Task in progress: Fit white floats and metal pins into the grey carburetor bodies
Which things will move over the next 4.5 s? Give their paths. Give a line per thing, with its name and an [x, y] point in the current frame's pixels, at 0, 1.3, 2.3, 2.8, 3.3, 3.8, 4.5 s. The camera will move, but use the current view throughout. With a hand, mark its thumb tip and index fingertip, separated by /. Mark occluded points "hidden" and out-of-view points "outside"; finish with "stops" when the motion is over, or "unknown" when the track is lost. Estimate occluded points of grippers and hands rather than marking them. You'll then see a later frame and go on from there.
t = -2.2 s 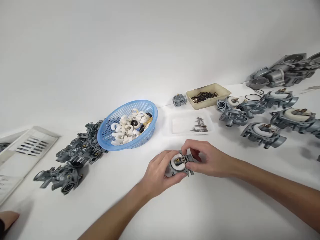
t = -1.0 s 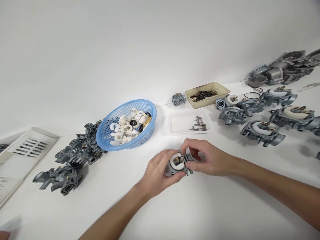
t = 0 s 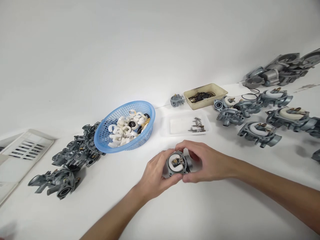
grey carburetor with white float: [178, 164] [178, 163] [181, 160] [188, 160] [271, 72] [271, 98] [274, 101]
left hand: [181, 174]/[176, 151] [177, 169]/[174, 149] [177, 168]/[173, 149] [170, 162]/[170, 147] [170, 164]/[171, 150] [171, 164]/[172, 151] [173, 165]/[173, 152]
right hand: [183, 180]/[175, 154] [183, 180]/[170, 154] [186, 173]/[174, 152] [194, 175]/[184, 155] [281, 82]/[265, 66] [272, 100]/[271, 96] [267, 96]/[272, 93]

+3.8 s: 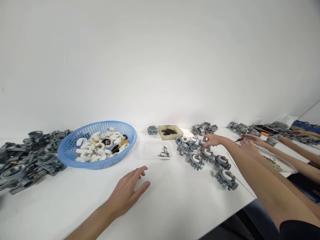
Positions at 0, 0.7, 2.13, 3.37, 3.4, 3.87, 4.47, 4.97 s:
grey carburetor body: outside outside outside outside outside outside [155, 177] [154, 174]
left hand: [147, 181]/[148, 170] [148, 182]/[149, 171] [151, 188]/[149, 178] outside outside outside [150, 166]/[148, 169] [148, 174]/[148, 172]
right hand: [204, 144]/[204, 142] [201, 141]/[203, 140] [158, 171]/[155, 169] [153, 186]/[149, 187] [153, 185]/[149, 186] [154, 186]/[146, 180] [154, 195]/[155, 155] [156, 183]/[151, 162]

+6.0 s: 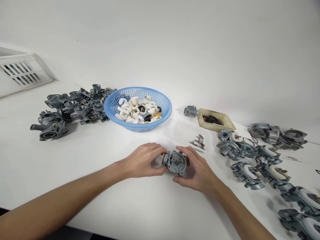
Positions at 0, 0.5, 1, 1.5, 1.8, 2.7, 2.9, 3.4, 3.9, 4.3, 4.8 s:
white plastic float: hidden hidden hidden hidden hidden [138, 113] [151, 114] [169, 148] [166, 155] stops
left hand: [164, 167]/[167, 156] [165, 171]/[170, 152] [167, 176]/[168, 157] [164, 171]/[168, 154] [163, 171]/[167, 155] [165, 175]/[167, 157] [164, 175]/[167, 157] [164, 161]/[162, 142] [165, 159]/[167, 145] [165, 158]/[169, 145] [164, 159]/[168, 148]
right hand: [176, 178]/[175, 148] [174, 177]/[173, 149] [180, 170]/[175, 148] [185, 175]/[178, 146] [178, 145]/[171, 126] [141, 112]/[139, 111] [155, 112]/[153, 110] [177, 155]/[174, 150] [182, 160]/[182, 155] [176, 178]/[176, 148] [181, 172]/[180, 148]

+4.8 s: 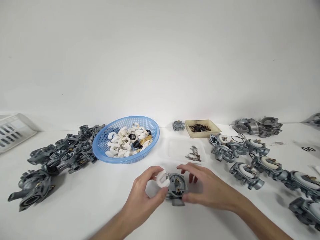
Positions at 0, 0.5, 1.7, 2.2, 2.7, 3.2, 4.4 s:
white plastic float: [163, 179] [167, 180] [174, 184] stops
left hand: [164, 186]/[165, 173] [167, 189]/[169, 172] [146, 172]/[143, 167] [104, 145]/[97, 153] [103, 146]/[94, 152] [104, 146]/[97, 153] [175, 198]/[174, 179]
right hand: [184, 196]/[177, 168] [180, 205]/[174, 175] [178, 198]/[171, 176] [178, 195]/[170, 175] [178, 195]/[171, 177] [178, 196]/[172, 176] [195, 159]/[195, 150]

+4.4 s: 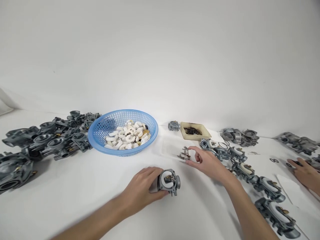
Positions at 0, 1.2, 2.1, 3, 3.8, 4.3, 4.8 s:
right hand: [188, 159]/[188, 150] [176, 143]/[178, 140] [175, 145]/[179, 142] [176, 143]/[178, 140] [176, 142]/[179, 140] [174, 137]/[176, 134] [172, 140]/[174, 138]

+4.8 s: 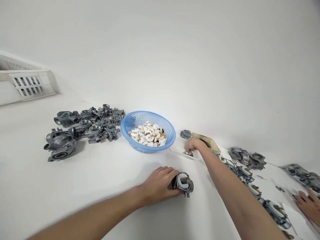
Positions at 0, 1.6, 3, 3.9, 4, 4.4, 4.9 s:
small metal pin: hidden hidden [187, 147] [192, 175] stops
left hand: [181, 193]/[181, 178] [181, 193]/[182, 177] [182, 193]/[181, 177] [187, 184]/[187, 174] stops

